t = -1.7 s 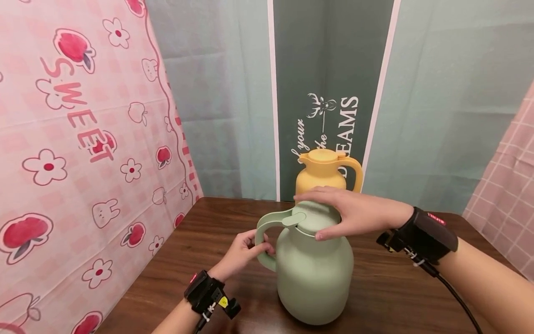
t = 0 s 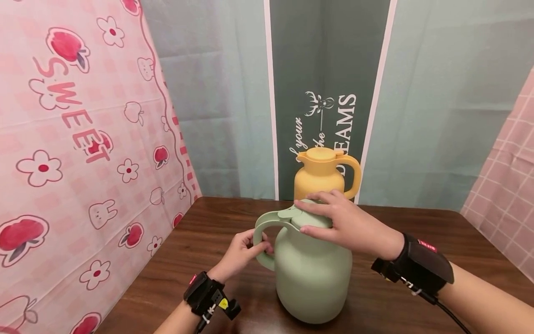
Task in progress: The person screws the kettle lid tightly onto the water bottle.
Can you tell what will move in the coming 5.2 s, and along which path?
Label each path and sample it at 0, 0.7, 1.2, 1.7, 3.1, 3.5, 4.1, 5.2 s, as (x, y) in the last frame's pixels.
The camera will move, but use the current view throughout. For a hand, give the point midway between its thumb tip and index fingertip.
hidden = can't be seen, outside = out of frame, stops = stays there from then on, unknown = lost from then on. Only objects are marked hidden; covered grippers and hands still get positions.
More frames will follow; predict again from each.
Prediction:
left hand: (274, 246) (274, 248) (275, 248) (278, 249) (290, 263) (290, 267) (279, 232) (291, 241)
right hand: (305, 220) (304, 220) (323, 214) (368, 240) (356, 267) unknown

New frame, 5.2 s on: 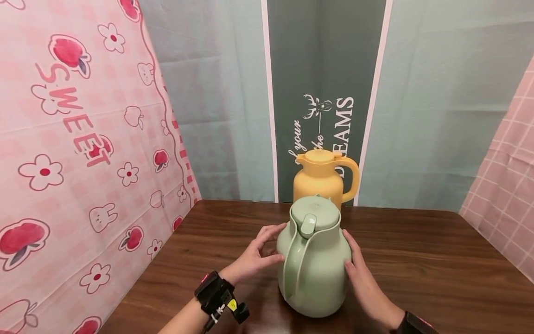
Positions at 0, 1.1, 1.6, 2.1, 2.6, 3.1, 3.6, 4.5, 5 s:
green thermos jug: (314, 266) (313, 265) (312, 262) (311, 262) (312, 263) (310, 265) (309, 268) (308, 268) (303, 266)
green jug lid: (315, 212) (315, 210) (314, 208) (314, 208) (314, 209) (311, 210) (310, 212) (308, 213) (304, 211)
left hand: (290, 242) (298, 219) (293, 229) (289, 223) (302, 211) (293, 226) (291, 234) (296, 252) (291, 249)
right hand: (353, 246) (343, 263) unknown

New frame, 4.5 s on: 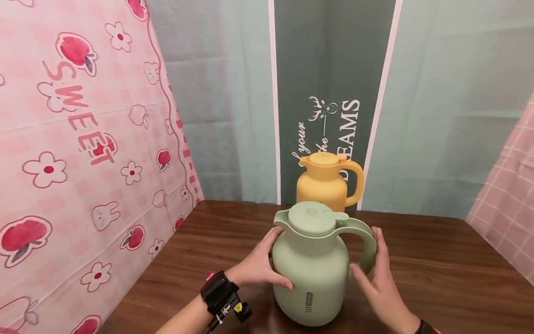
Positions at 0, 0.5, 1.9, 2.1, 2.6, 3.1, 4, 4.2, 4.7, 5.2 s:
green thermos jug: (310, 273) (306, 270) (273, 236) (269, 230) (263, 219) (260, 215) (257, 205) (257, 203) (258, 200) (258, 197)
green jug lid: (312, 216) (308, 215) (272, 187) (268, 183) (261, 175) (257, 172) (255, 166) (255, 164) (255, 161) (256, 159)
left hand: (298, 256) (294, 253) (256, 220) (251, 219) (246, 214) (244, 221) (242, 219) (240, 218) (245, 217) (249, 213)
right hand: (370, 247) (332, 295) (296, 254) (291, 249) (282, 238) (276, 233) (269, 228) (268, 227) (275, 228) (273, 226)

